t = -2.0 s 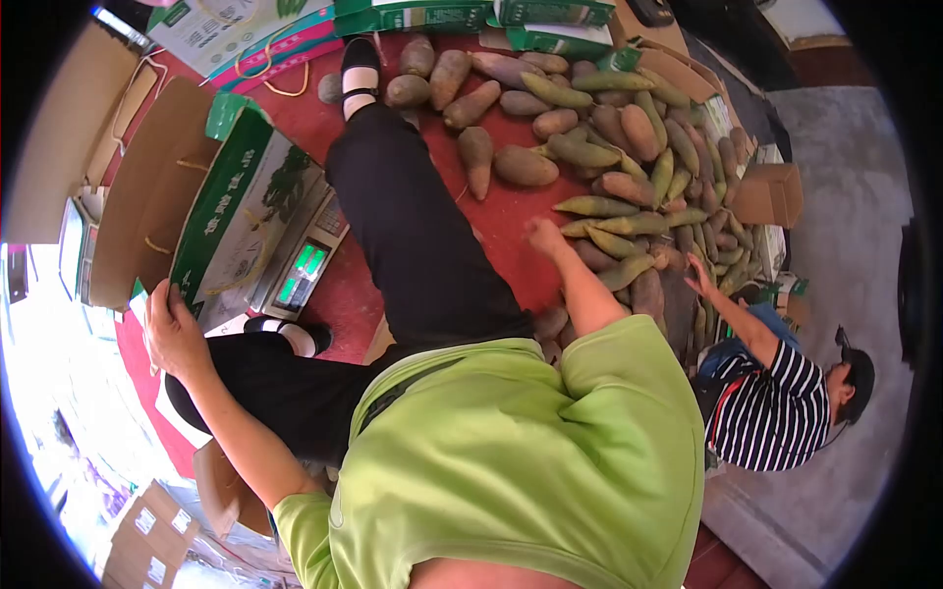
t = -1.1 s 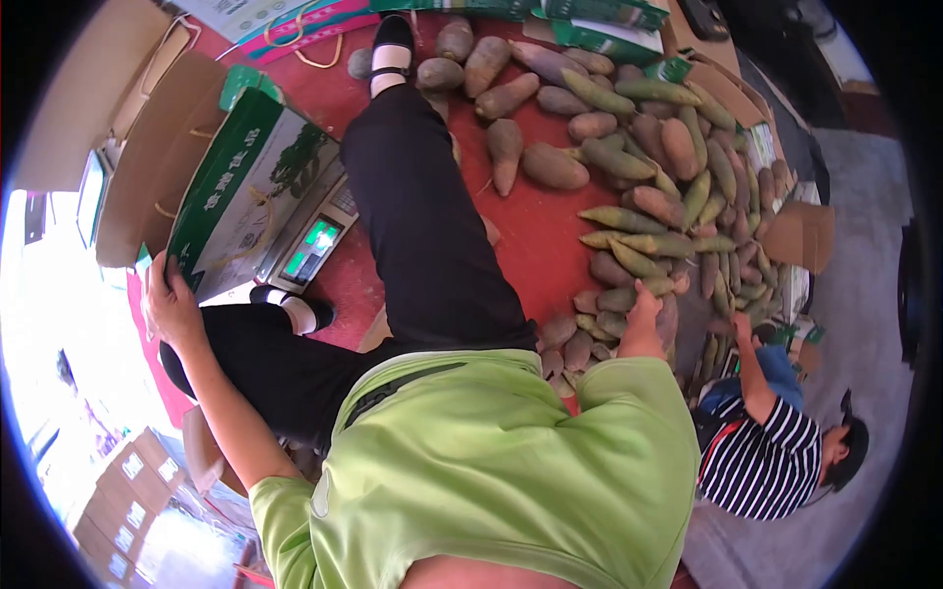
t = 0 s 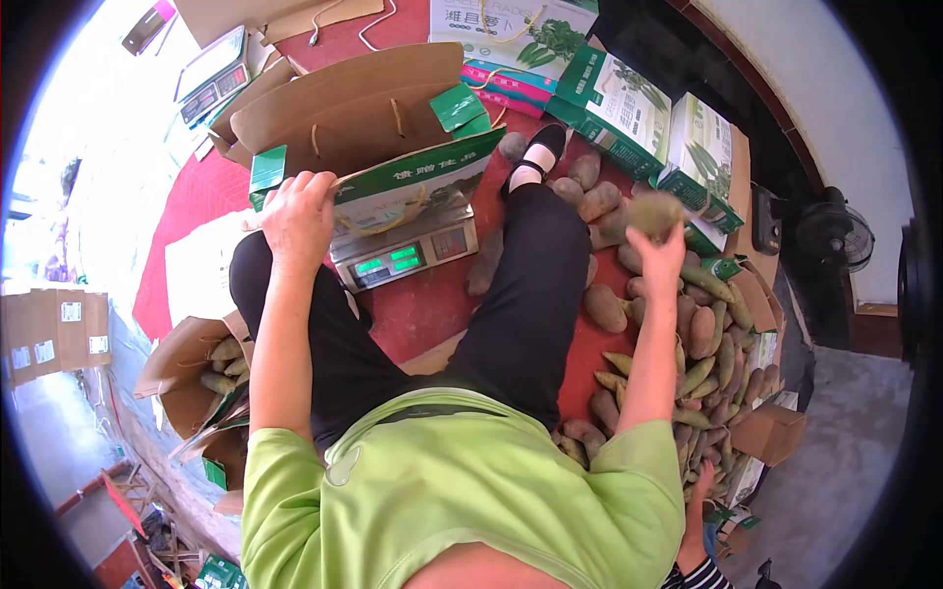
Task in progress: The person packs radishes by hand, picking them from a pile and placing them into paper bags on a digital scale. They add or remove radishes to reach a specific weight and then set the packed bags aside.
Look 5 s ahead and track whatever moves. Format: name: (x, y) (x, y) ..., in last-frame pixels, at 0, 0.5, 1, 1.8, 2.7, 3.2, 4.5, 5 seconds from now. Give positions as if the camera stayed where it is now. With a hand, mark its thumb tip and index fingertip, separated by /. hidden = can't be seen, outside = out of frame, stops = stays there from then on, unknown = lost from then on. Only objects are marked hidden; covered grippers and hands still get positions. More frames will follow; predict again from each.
green and white gift box with green flaps: (376, 147) (348, 148) (377, 157) (392, 155) (401, 157) (393, 160) (364, 171) (381, 166)
plump green radish: (654, 215) (395, 75) hidden hidden hidden hidden hidden hidden
reddish-brown radish: hidden hidden hidden hidden hidden (532, 393) (369, 125) hidden
left hand: (331, 188)/(331, 182) (331, 189)/(331, 184) (332, 188)/(334, 179) (323, 181)/(312, 166) (332, 184)/(323, 169) (335, 186)/(334, 177) stops
right hand: (632, 229)/(661, 203) (400, 114)/(402, 59) (514, 132)/(520, 92) (548, 442)/(555, 437) (536, 412)/(558, 409) (515, 393)/(539, 382) (361, 107)/(392, 57) (582, 237)/(587, 227)

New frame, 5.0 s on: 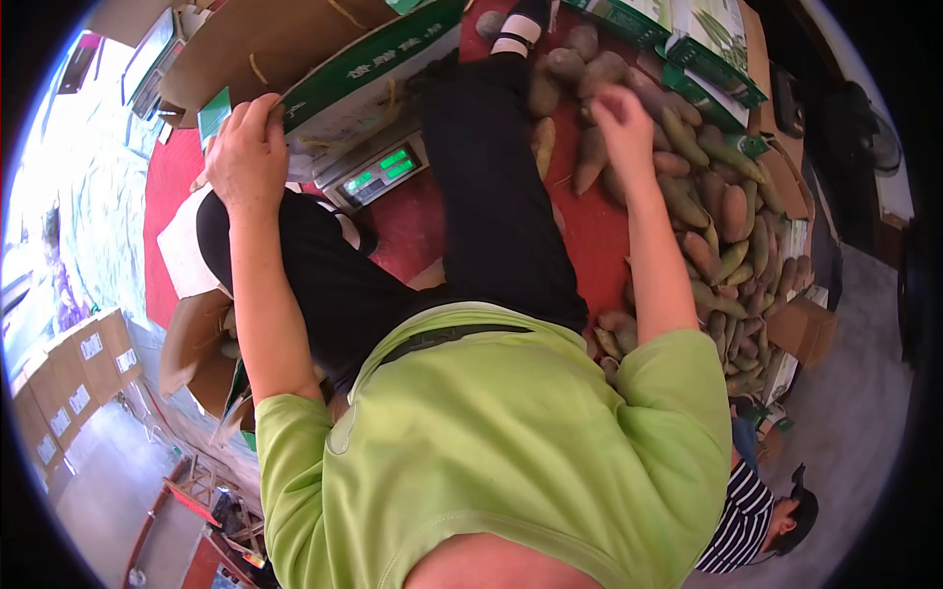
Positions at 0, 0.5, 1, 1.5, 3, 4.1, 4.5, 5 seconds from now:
green and white gift box with green flaps: (324, 66) (344, 60) (345, 63) (332, 59) (335, 74) (340, 79) (333, 87) (327, 85)
dark brownish radish: hidden hidden (579, 344) (575, 277) (345, 34) stops
left hand: (276, 107)/(273, 100) (279, 109)/(273, 97) (278, 109)/(272, 100) (279, 108)/(277, 101) (278, 110)/(276, 101) (278, 109)/(268, 88) (252, 113)/(225, 94) (244, 118)/(219, 100)
right hand: (593, 103)/(597, 92) (573, 352)/(579, 349) (547, 345)/(562, 336) (561, 285)/(584, 268) (587, 273)/(589, 266) (563, 210)/(568, 209) (563, 214)/(569, 212) (570, 307)/(575, 303)

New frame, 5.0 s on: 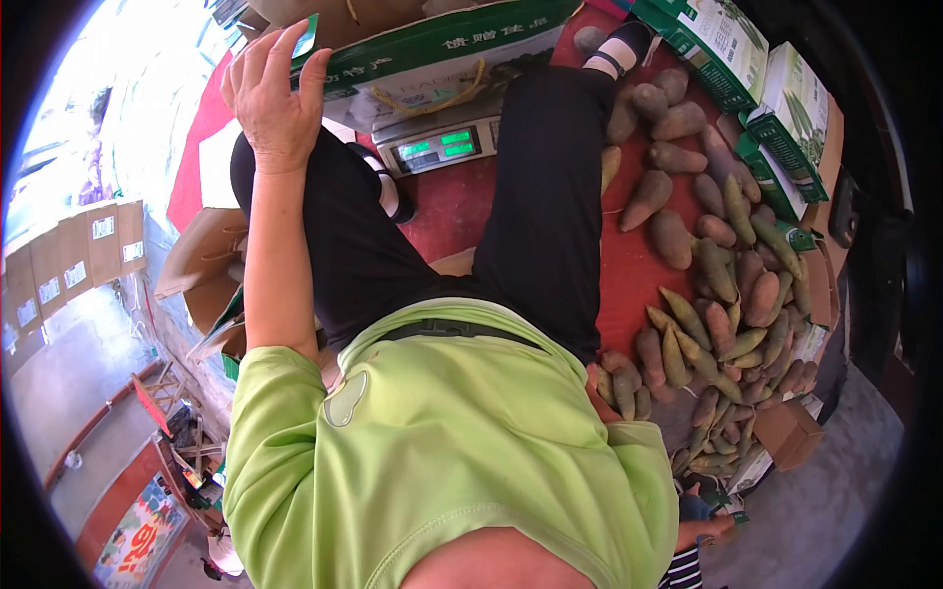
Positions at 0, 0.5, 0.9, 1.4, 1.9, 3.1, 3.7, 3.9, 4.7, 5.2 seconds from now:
green and white gift box with green flaps: (420, 41) (413, 18) (420, 13) (417, 15) (415, 12) (410, 11) (405, 16) (398, 21) (427, 37) (419, 31)
short reddish-grey radish: hidden hidden (602, 353) (608, 280) stops
tapered yellow-green radish: hidden hidden hidden hidden hidden (690, 232) outside outside (385, 41) (385, 41)
left hand: (326, 47)/(307, 21) (311, 51)/(307, 33) (322, 45)/(313, 30) (326, 46)/(312, 28) (327, 49)/(314, 27) (328, 45)/(318, 21) (293, 38)/(288, 31) (282, 39)/(279, 30) (180, 75)/(200, 56) (246, 75)/(270, 72)
right hand: (579, 337)/(586, 335) (572, 371)/(579, 365) (603, 352)/(618, 352) (534, 395)/(552, 379) (525, 377)/(534, 369) (667, 242)/(687, 234) outside outside outside outside

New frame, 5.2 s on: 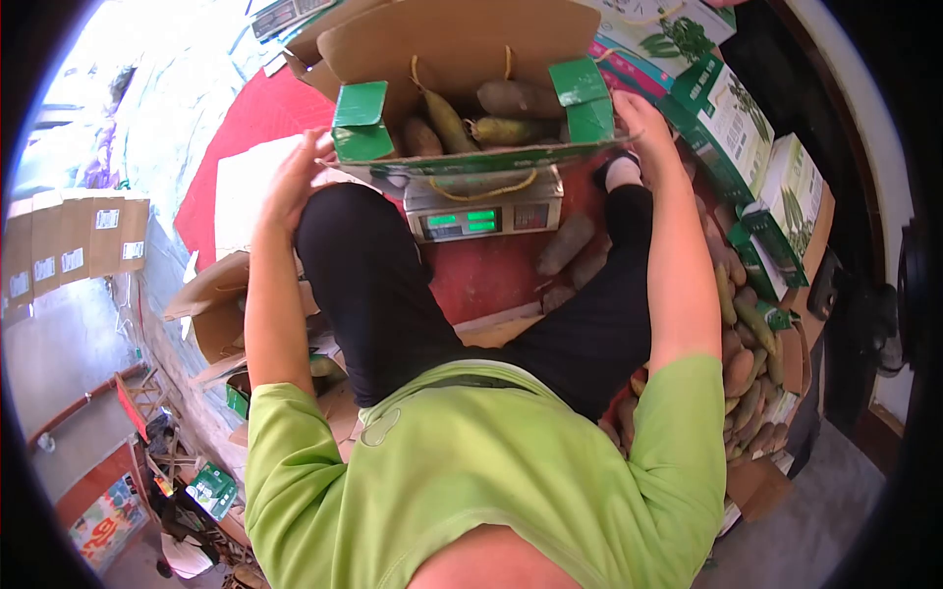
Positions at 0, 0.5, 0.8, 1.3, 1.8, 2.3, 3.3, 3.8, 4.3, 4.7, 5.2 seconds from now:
green and white gift box with green flaps: (469, 110) (462, 102) (450, 96) (270, 118) (235, 202) (252, 214) (222, 209) stops
white and green gift box with brown flaps: (791, 206) (791, 206) (791, 206) (791, 206) (791, 206) (791, 206) (791, 206) (791, 206) (796, 212) (797, 214) (807, 248)
left hand: (307, 133)/(326, 130) (324, 122)/(346, 129) (306, 117)/(339, 123) (166, 182)/(206, 174) (175, 240)/(192, 239) (179, 256)/(182, 254) (386, 163)/(386, 145) (401, 142)/(397, 134) (407, 138)/(402, 133) (439, 140)/(421, 132) (414, 142)/(407, 136)
right hand: (615, 92)/(606, 97) (609, 84)/(595, 93) (605, 73)/(588, 83) (391, 44)/(397, 53) (292, 164)/(317, 157) (443, 134)/(451, 126) (733, 237)/(730, 237) (759, 247)/(760, 249) (802, 274)/(809, 288) (805, 272)/(800, 281) (806, 267)/(804, 264)

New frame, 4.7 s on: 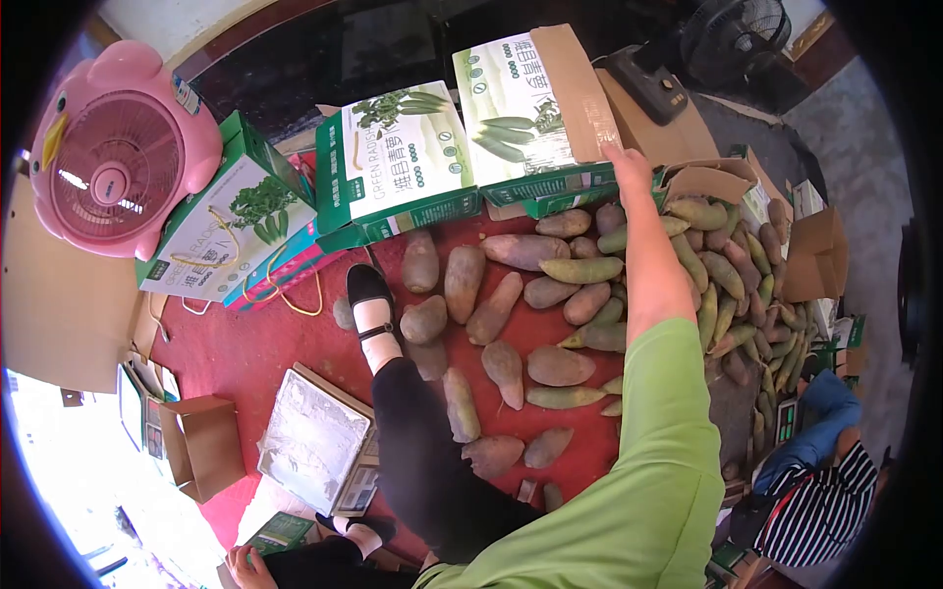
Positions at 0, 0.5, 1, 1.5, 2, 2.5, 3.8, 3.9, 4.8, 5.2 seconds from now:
white and green gift box with brown flaps: (530, 112) (564, 146) (419, 284) (236, 467) (256, 496) (263, 495) (263, 495) (263, 495) (263, 506) (267, 506)
short reddish-grey radish: (548, 448) (548, 448) (548, 448) (548, 448) (548, 448) (548, 448) (543, 430) (539, 424) (251, 465) (307, 439)
left hand: (255, 549)/(249, 546) (252, 557)/(249, 554) (254, 582)/(250, 578) outside outside outside/(247, 583) (262, 575)/(242, 564) (266, 568)/(239, 554) (295, 546)/(288, 541) (295, 547)/(288, 543)
right hand: (604, 146)/(615, 151) (580, 180)/(577, 174) (506, 413)/(521, 386) (309, 515)/(306, 507) (301, 493)/(292, 488) (526, 398)/(522, 384) (528, 448)/(550, 422) (526, 447)/(542, 413) (258, 511)/(210, 507) (300, 480)/(276, 471)

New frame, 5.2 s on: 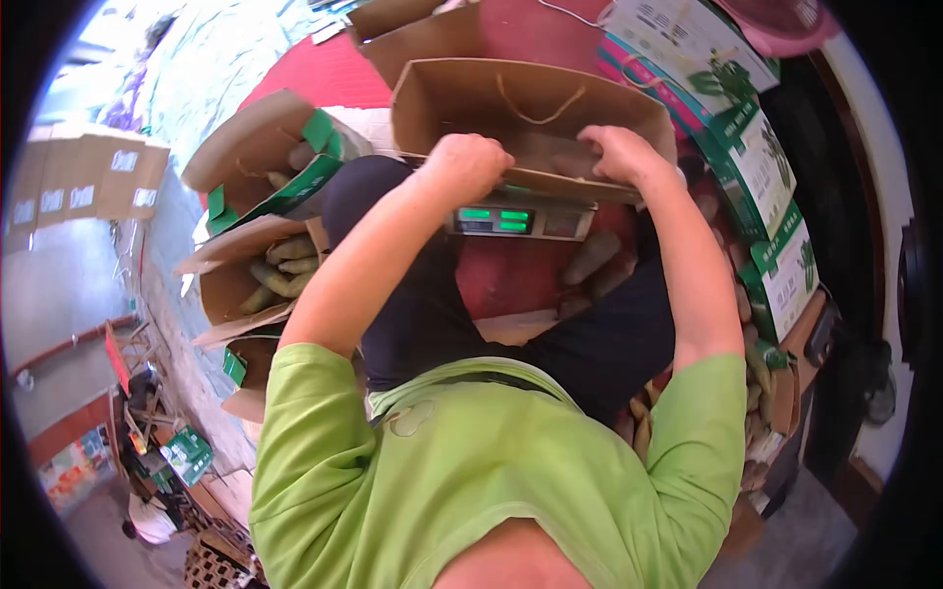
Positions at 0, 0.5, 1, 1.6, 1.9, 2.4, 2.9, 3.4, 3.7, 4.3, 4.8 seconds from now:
white and green gift box with brown flaps: (530, 133) (565, 137) (559, 141) (558, 138) (575, 142) (573, 128) (564, 124) (564, 136) stops
long green radish: (648, 363) (648, 363) (648, 363) (648, 363) (648, 357) (611, 361) (624, 368) (744, 227) (569, 122) hidden hidden
left hand: (498, 181)/(494, 170) (511, 175)/(515, 161) (505, 167)/(513, 153) (501, 164)/(509, 150) (514, 170)/(522, 155) (513, 170)/(519, 155) (514, 175)/(515, 162) (515, 186)/(517, 173) (514, 185)/(519, 173) (514, 183)/(520, 173) (510, 173)/(514, 167)
right hand: (601, 171)/(583, 138) (727, 263)/(732, 251) (566, 401)/(569, 399) (638, 379)/(645, 377) (641, 371)/(657, 365) (593, 381)/(616, 376) (609, 380)/(623, 381) (736, 265)/(766, 245) (597, 145)/(601, 123) (683, 344)/(687, 339) (628, 424)/(634, 422)

